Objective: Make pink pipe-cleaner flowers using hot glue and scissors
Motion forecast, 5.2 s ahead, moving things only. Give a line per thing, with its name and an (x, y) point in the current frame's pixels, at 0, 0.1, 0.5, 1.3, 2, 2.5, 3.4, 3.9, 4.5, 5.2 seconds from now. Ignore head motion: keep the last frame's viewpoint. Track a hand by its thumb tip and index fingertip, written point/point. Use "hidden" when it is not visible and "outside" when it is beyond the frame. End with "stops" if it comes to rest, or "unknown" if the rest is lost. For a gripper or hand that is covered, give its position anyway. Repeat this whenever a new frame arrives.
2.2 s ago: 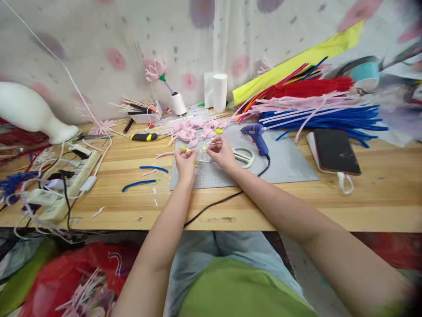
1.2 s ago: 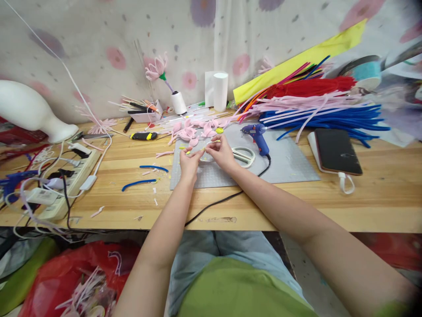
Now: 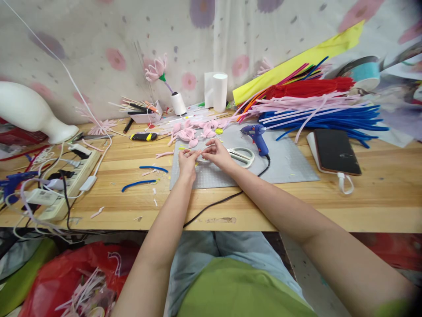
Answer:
left hand: (201, 150)/(188, 150) (201, 151)/(189, 150) (202, 151)/(192, 150) (204, 152)/(193, 148) (203, 147)/(194, 144) (203, 151)/(192, 147) (207, 154)/(195, 147) (210, 152)/(195, 146) (208, 152)/(192, 149) (204, 149)/(190, 149)

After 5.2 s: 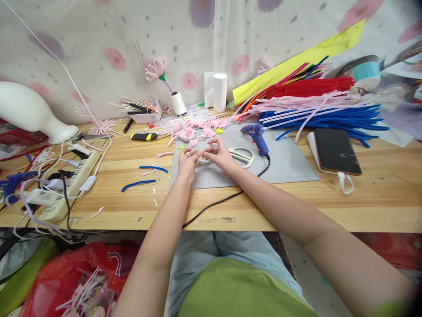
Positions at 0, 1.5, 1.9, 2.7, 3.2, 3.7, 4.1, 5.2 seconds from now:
blue hot glue gun: (256, 136) (256, 136) (256, 136) (256, 136) (259, 128) (231, 149) (230, 149) (245, 137)
right hand: (202, 155)/(209, 145) (204, 151)/(213, 144) (203, 153)/(211, 146) (245, 156)/(254, 155) (249, 133)/(254, 135) (223, 157)/(225, 155) (223, 158)/(224, 155) (233, 144)/(235, 144)

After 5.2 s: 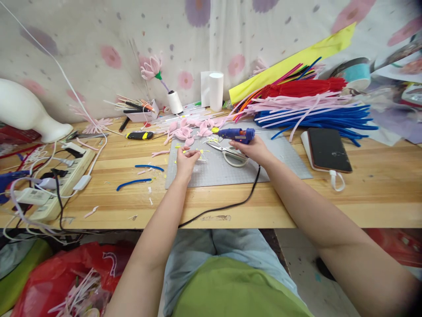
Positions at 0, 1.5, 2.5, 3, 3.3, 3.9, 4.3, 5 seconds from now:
blue hot glue gun: (240, 136) (256, 132) stops
right hand: (228, 143)/(231, 143) (199, 155)/(204, 143) (199, 156)/(208, 144) (199, 158)/(205, 146) stops

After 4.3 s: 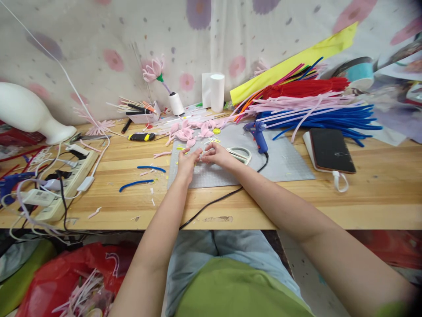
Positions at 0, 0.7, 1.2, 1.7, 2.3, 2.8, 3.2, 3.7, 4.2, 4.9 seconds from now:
blue hot glue gun: (258, 133) (258, 133) (258, 133) (258, 133) (258, 133) (258, 133) (258, 133) (259, 123) (228, 148) (226, 149)
right hand: (201, 160)/(206, 150) (202, 158)/(208, 149) (203, 159)/(208, 149) (203, 151)/(209, 143) (204, 151)/(209, 143) (216, 144)/(218, 141) (262, 154)/(267, 153) (246, 131)/(247, 132) (222, 157)/(222, 154) (221, 158)/(220, 154)

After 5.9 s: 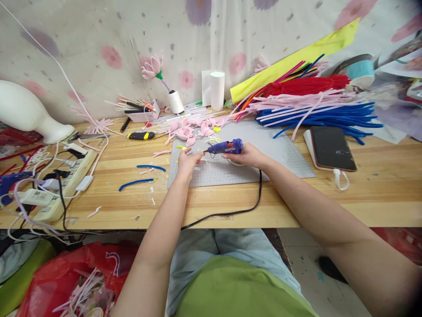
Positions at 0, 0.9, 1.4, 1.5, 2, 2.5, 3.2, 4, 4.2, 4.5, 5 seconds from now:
blue hot glue gun: (228, 147) (230, 147) (229, 147) (229, 146) (228, 147) (248, 131) (257, 130) stops
right hand: (222, 157)/(221, 153) (223, 156)/(222, 152) (223, 156)/(221, 152) (223, 156)/(221, 152) (222, 157)/(221, 152) (236, 138)/(238, 139) (252, 152)/(264, 145) (202, 151)/(205, 143) (203, 149)/(208, 138) (204, 150)/(210, 138) (206, 143)/(209, 137)

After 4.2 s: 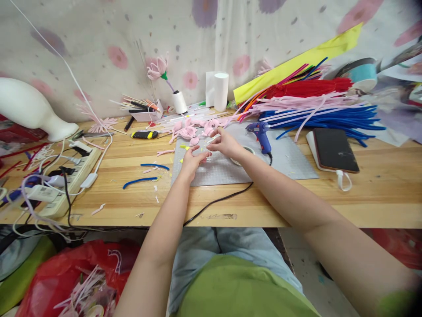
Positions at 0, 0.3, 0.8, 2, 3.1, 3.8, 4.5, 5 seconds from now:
left hand: (211, 153)/(200, 146) (213, 154)/(201, 146) (211, 153)/(200, 146) (179, 147)/(175, 145) (210, 152)/(215, 141) (208, 153)/(205, 142) (217, 151)/(207, 142) (201, 146)/(196, 140)
right hand: (206, 148)/(211, 138) (208, 150)/(214, 137) (209, 143)/(213, 137) (210, 142)/(216, 137) (225, 145)/(223, 145) (219, 148)/(217, 143) (213, 148)/(215, 147) (220, 142)/(219, 142)

